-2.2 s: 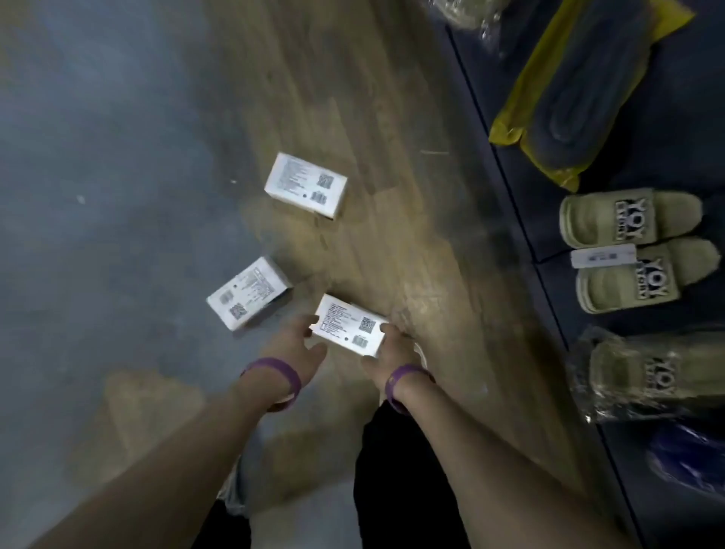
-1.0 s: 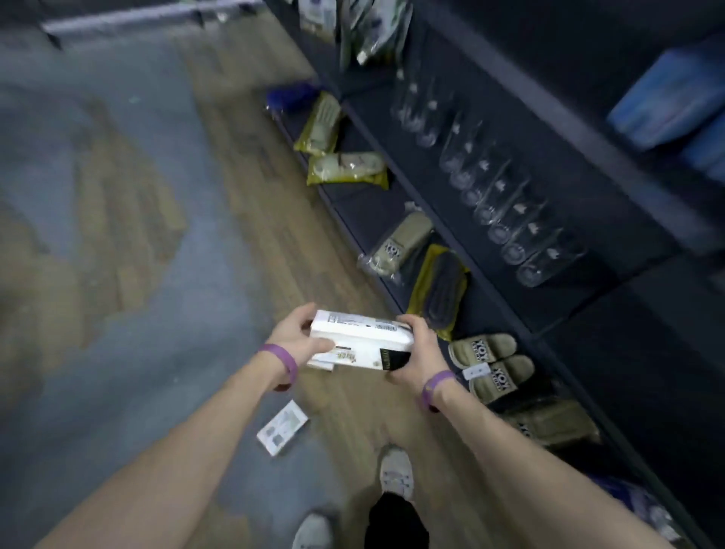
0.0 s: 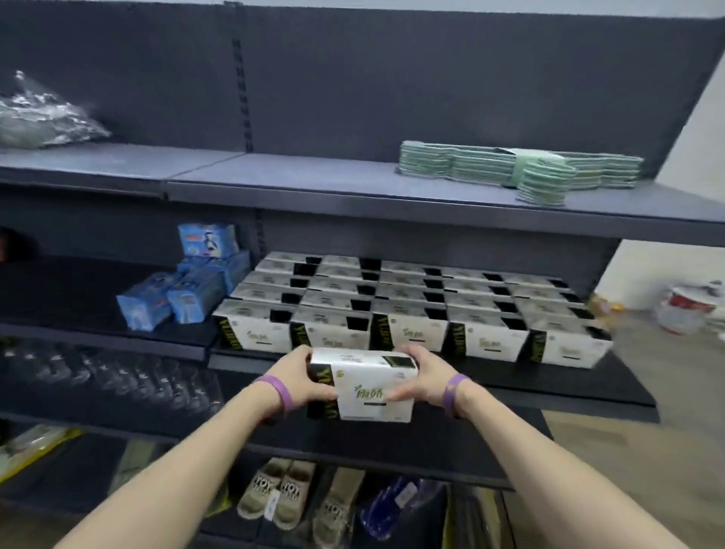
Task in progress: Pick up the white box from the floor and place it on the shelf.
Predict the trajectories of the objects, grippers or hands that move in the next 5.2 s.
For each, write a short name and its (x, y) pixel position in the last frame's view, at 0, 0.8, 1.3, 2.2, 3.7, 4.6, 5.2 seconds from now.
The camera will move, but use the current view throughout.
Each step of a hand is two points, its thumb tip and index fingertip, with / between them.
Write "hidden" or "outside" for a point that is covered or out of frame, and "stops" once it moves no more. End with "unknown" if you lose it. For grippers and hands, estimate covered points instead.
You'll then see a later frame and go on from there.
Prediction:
white box with black and gold end: (361, 385) (417, 338) (410, 339) stops
white box with black and gold end: outside outside outside outside outside outside (323, 413)
left hand: (340, 395)/(327, 363) (386, 349)/(381, 311) (343, 365)/(338, 342) outside outside outside (309, 408)/(306, 369)
right hand: (384, 402)/(391, 358) (425, 350)/(448, 329) (365, 372)/(367, 347) outside outside outside (347, 413)/(352, 384)

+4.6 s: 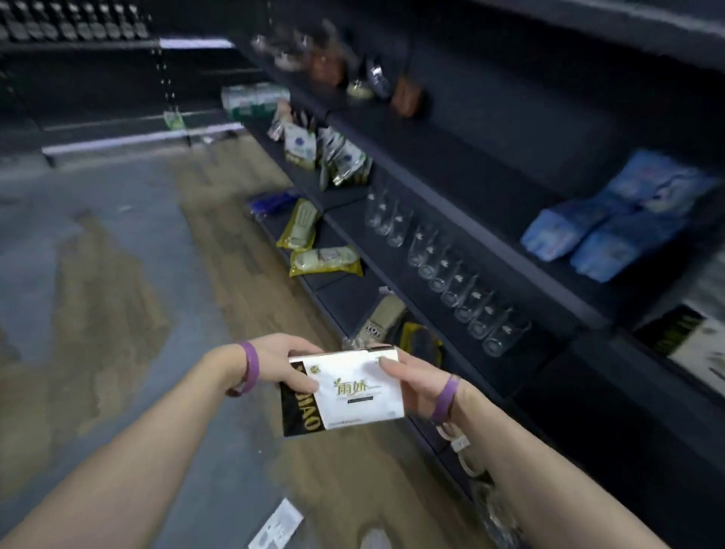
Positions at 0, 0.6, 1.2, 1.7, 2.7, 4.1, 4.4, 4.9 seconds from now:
white box with black and gold end: (342, 391) outside outside outside hidden hidden hidden hidden
white box with black and gold end: (276, 526) (276, 526) (276, 526) (276, 526) (276, 526) (284, 469) (284, 396) (313, 376)
left hand: (315, 394)/(327, 364) outside outside outside outside/(297, 494) (273, 461)/(261, 465) (276, 374)/(260, 378) (292, 346)/(272, 357)
right hand: (365, 369)/(357, 360) outside outside outside outside/(368, 500) (299, 486)/(296, 472) (290, 415)/(296, 391) (337, 364)/(339, 370)

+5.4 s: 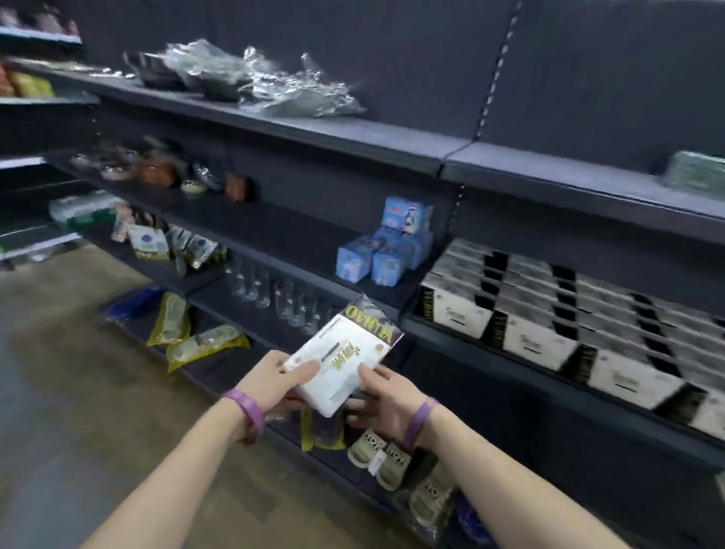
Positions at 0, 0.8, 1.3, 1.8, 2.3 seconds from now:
white box with black and gold end: (342, 357) outside outside outside outside
left hand: (319, 370)/(313, 380) outside outside outside outside
right hand: (348, 368)/(349, 372) outside outside outside outside

